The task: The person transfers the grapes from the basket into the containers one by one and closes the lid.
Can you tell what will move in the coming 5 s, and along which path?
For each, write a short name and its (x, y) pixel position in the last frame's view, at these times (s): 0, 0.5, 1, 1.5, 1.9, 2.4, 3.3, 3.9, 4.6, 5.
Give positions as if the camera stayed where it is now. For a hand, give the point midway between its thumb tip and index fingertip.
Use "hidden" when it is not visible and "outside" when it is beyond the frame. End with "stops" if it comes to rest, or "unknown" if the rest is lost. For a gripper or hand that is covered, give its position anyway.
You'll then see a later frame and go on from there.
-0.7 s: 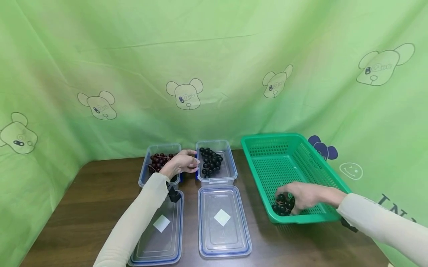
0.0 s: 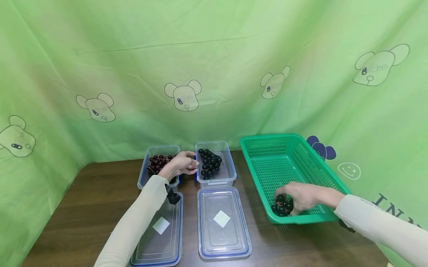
bunch of black grapes: (284, 205) (282, 205) (287, 201) (283, 178) (269, 164) (247, 149) (221, 157) (217, 164) stops
right hand: (295, 209) (294, 211) (299, 203) (293, 182) (278, 167) (252, 146) (229, 150) (226, 154) (232, 157) (237, 155)

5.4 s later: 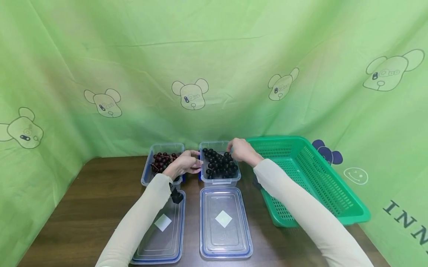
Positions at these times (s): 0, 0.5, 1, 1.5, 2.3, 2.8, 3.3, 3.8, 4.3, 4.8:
left hand: (213, 158) (213, 158) (212, 159) (206, 153) (208, 196) (210, 203) (212, 206) (213, 210) stops
right hand: (246, 154) (247, 158) (252, 153) (249, 145) (249, 189) (245, 212) (252, 209) (258, 211) (255, 213) (253, 214)

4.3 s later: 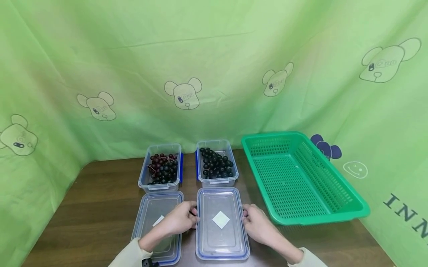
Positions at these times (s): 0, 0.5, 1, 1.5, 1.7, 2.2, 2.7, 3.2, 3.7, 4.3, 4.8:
clear plastic lid with blue seal: (221, 221) (219, 221) (218, 217) (216, 203) (218, 193) (217, 169) (218, 156) (218, 153) (217, 151) (218, 145) (216, 134)
left hand: (210, 211) (208, 211) (206, 205) (202, 190) (202, 182) (202, 158) (204, 149) (207, 147) (208, 145) (208, 142) (205, 134)
right hand: (254, 212) (251, 213) (251, 209) (252, 194) (252, 183) (250, 159) (248, 148) (246, 146) (246, 143) (247, 141) (245, 130)

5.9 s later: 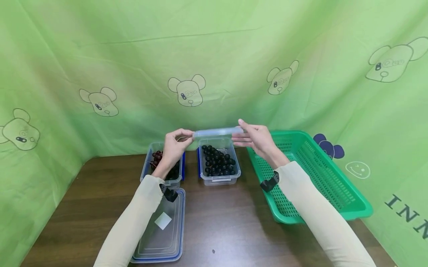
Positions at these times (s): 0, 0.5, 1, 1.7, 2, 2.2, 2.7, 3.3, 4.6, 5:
clear plastic lid with blue seal: (218, 133) (219, 141) (218, 151) (218, 153) stops
left hand: (205, 136) (210, 142) (213, 151) (214, 155) (216, 157) (215, 157) (215, 158) (215, 157) (214, 160) (215, 162)
right hand: (247, 124) (245, 141) (243, 155) (244, 152) (245, 153) (244, 153) (244, 152) (242, 154) (248, 161) (247, 161)

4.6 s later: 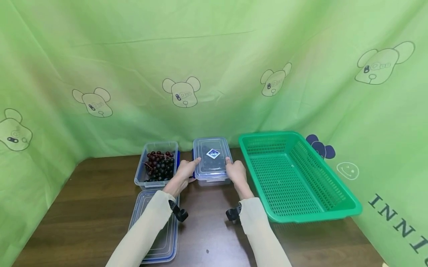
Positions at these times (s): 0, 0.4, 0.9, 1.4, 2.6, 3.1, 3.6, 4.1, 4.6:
left hand: (208, 160) (209, 163) (207, 159) (208, 157) (209, 158) (208, 162) (175, 176) (146, 208) (146, 213)
right hand: (242, 161) (242, 161) (240, 161) (239, 160) (239, 160) (238, 157) (207, 174) (189, 210) (188, 216)

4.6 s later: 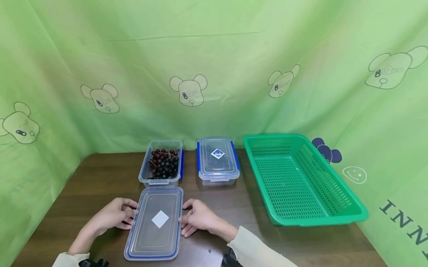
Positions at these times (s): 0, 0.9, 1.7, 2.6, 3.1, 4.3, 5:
clear plastic lid with blue seal: (158, 222) (156, 224) (153, 186) (159, 154) (162, 153) (152, 133) (158, 149)
left hand: (149, 210) (145, 212) (141, 175) (153, 147) (155, 146) (146, 138) (150, 149)
right hand: (191, 215) (191, 221) (189, 183) (189, 150) (190, 149) (185, 134) (185, 144)

